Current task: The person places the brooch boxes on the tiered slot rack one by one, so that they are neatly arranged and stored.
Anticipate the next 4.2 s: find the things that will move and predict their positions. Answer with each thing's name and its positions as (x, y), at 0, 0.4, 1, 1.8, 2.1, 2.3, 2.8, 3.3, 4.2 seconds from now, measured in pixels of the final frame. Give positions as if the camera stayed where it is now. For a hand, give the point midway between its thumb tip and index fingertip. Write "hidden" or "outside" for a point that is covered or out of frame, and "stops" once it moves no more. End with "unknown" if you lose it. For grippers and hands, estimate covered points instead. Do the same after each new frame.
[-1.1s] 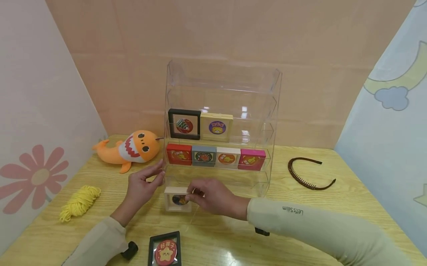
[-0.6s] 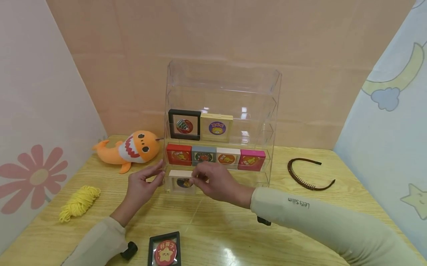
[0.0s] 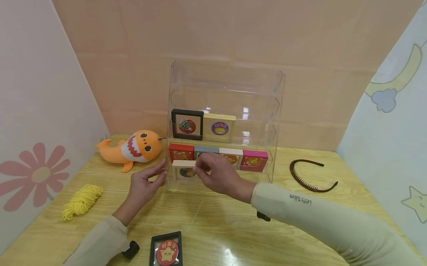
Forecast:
cream brooch box with dark badge: (185, 172) (183, 168) (180, 172) (179, 176) (180, 178) stops
right hand: (197, 171) (195, 169) (192, 173) (190, 178) (190, 179) (190, 180) (190, 181) (182, 203) (175, 249)

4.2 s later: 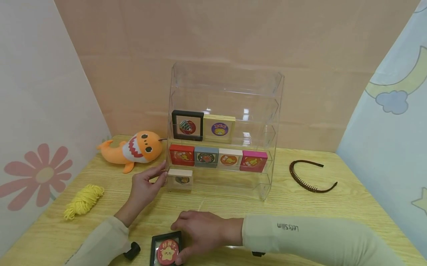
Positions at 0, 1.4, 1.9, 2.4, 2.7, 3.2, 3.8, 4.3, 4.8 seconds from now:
black brooch box with red star badge: (166, 250) (166, 251) (169, 244) (175, 240) (186, 230) (202, 208) (210, 180) (210, 174) (207, 176)
right hand: (175, 248) (176, 249) (178, 241) (186, 239) (196, 231) (213, 209) (221, 183) (221, 177) (217, 177)

